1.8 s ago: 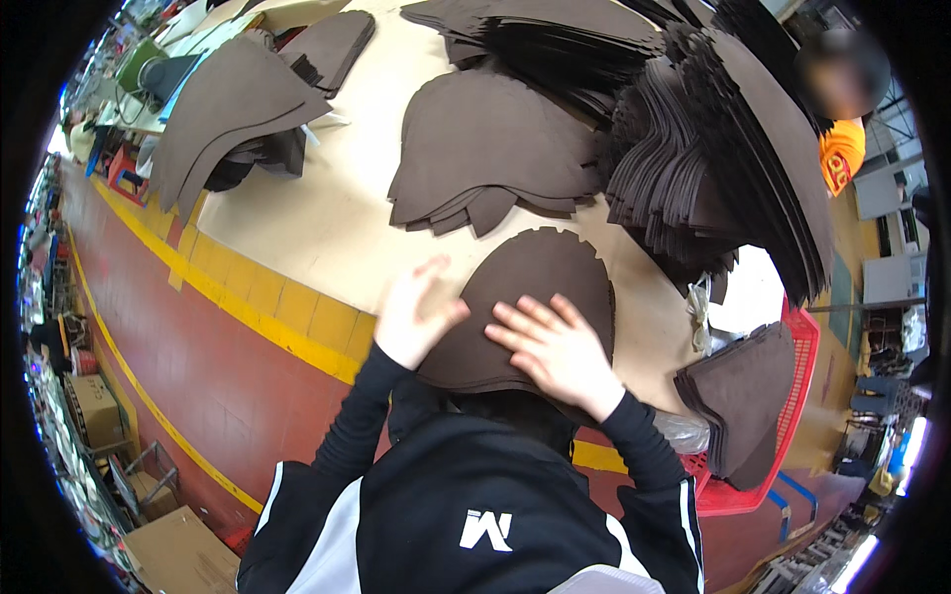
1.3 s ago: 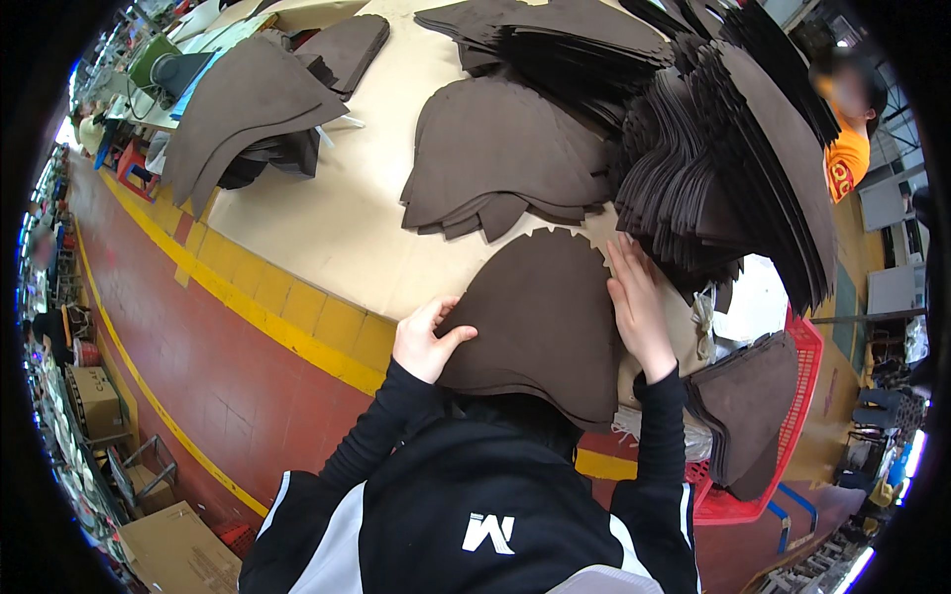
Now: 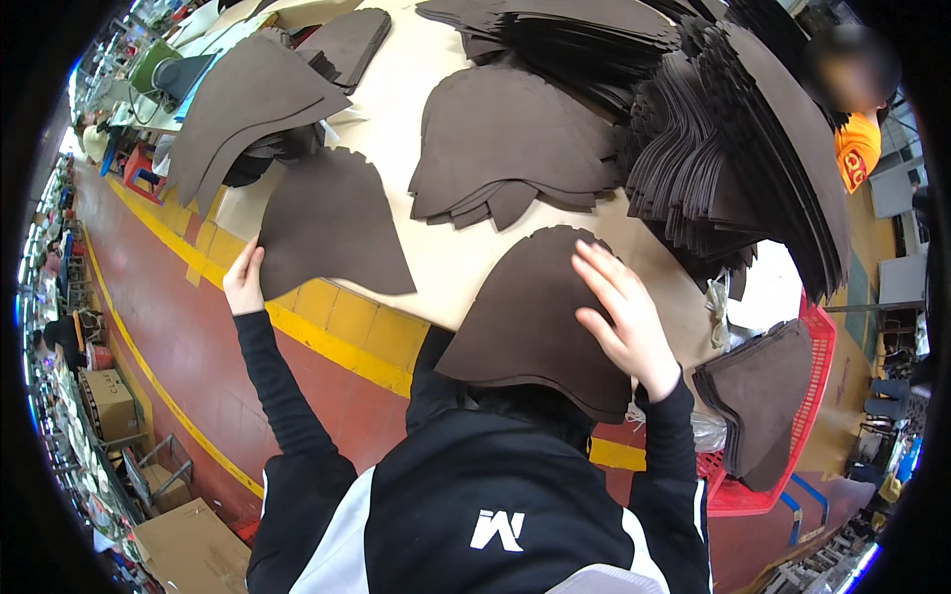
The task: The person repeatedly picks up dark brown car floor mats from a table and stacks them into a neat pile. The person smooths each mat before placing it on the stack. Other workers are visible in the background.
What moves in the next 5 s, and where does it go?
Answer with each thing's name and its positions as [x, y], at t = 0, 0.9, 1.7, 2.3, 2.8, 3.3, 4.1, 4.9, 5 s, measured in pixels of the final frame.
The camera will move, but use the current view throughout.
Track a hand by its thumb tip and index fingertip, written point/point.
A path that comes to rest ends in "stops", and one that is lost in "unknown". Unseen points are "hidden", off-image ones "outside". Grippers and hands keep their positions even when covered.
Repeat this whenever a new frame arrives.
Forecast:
dark brown bell-shaped mat: [541, 315] [536, 311] [399, 235] [328, 220] [328, 220] hidden hidden hidden hidden
dark brown bell-shaped mat: hidden hidden [547, 312] [547, 312] [519, 303] [327, 217] hidden hidden hidden
dark brown bell-shaped mat: hidden hidden hidden hidden hidden [545, 313] [349, 217] [339, 220] [339, 220]
left hand: [259, 250]/[254, 238] [473, 313]/[471, 277] [318, 250]/[316, 215] [472, 340]/[469, 292] [415, 300]/[417, 269] [419, 297]/[418, 255] [278, 244]/[266, 206] [508, 324]/[497, 299] [506, 317]/[492, 299]
right hand: [576, 318]/[577, 259] [575, 317]/[580, 258] [572, 385]/[571, 311] [513, 400]/[509, 334] [591, 337]/[591, 287] [524, 351]/[531, 283] [576, 314]/[586, 255] [628, 406]/[609, 324] [572, 410]/[559, 338]

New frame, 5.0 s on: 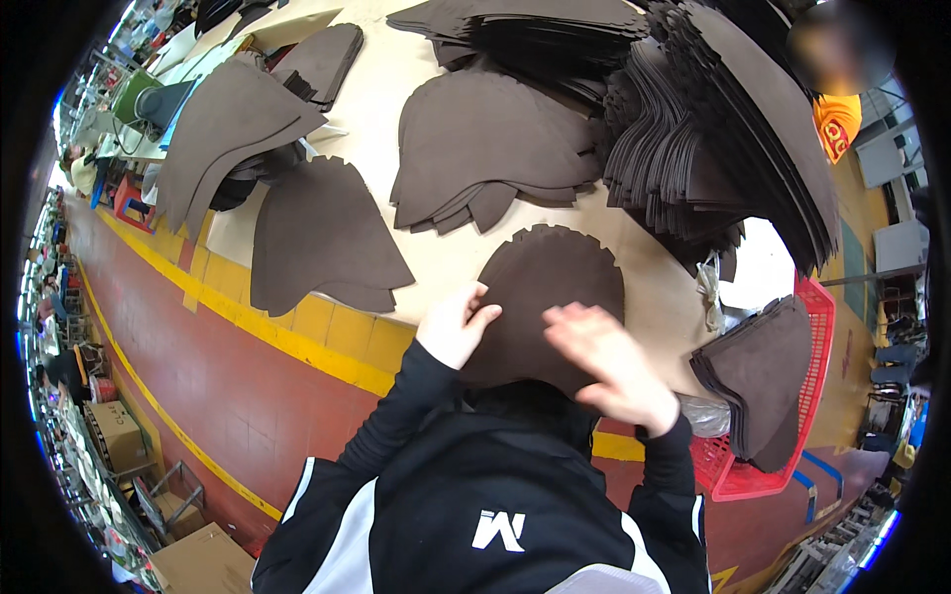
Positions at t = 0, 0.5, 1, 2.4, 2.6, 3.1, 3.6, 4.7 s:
dark brown bell-shaped mat: [545, 312] [534, 311] [536, 255] [487, 137] stops
dark brown bell-shaped mat: hidden hidden [526, 350] [532, 306] [536, 305] [536, 303] [538, 308] [522, 316]
left hand: [496, 313]/[481, 296] [488, 295]/[483, 268] [465, 236]/[471, 208] [470, 299]/[461, 291] [471, 296]/[464, 290] [468, 299]/[464, 287] [481, 327]/[467, 293] [447, 332]/[448, 308]
right hand: [566, 400]/[548, 329] [560, 262]/[549, 229] [646, 299]/[648, 265] [561, 255]/[583, 211] [513, 338]/[515, 268] [502, 383]/[477, 342] [604, 235]/[611, 208] [578, 242]/[574, 210]

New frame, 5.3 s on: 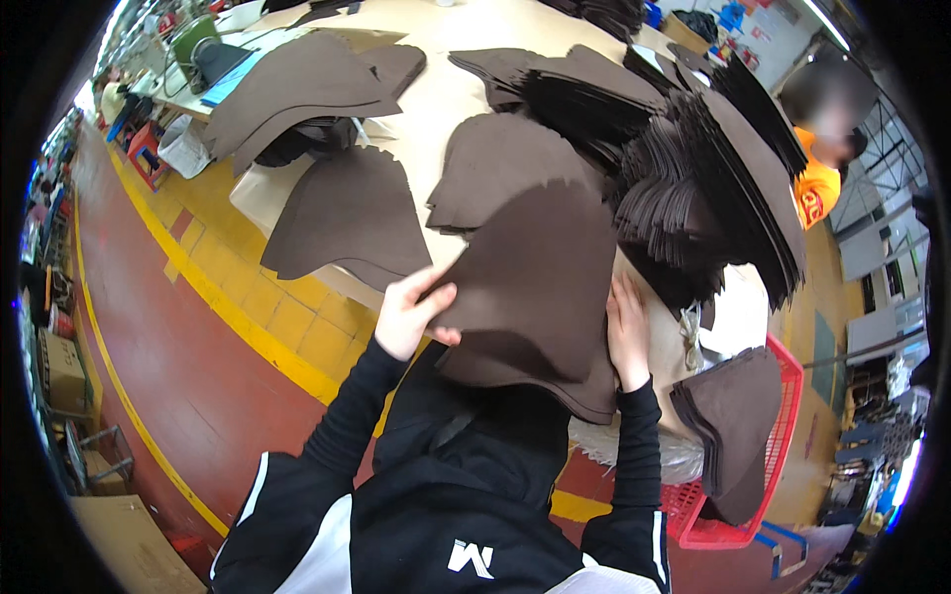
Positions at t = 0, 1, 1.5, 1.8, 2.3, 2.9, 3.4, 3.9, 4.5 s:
dark brown bell-shaped mat: [538, 279] [512, 168] [512, 168] hidden hidden hidden hidden hidden hidden
dark brown bell-shaped mat: [520, 364] [537, 329] [552, 295] [508, 161] [517, 160] [517, 160] hidden hidden hidden
dark brown bell-shaped mat: hidden hidden [536, 331] [536, 331] [536, 331] [560, 264] [520, 173] stops
dark brown bell-shaped mat: hidden hidden hidden hidden hidden [518, 354] [518, 354] [550, 317] [536, 306]
left hand: [453, 292]/[456, 263] [480, 349]/[471, 311] [470, 269]/[486, 258] [430, 142]/[446, 137] [474, 350]/[472, 324] [470, 263]/[473, 242] [472, 326]/[477, 286] [482, 328]/[496, 290] [463, 289]/[470, 265]
right hand: [611, 298]/[615, 276] [561, 299]/[552, 268] [639, 306]/[640, 277] [628, 348]/[623, 313] [534, 355]/[514, 324] [636, 328]/[646, 289] [521, 358]/[503, 328] [612, 293]/[615, 263] [618, 333]/[623, 288]

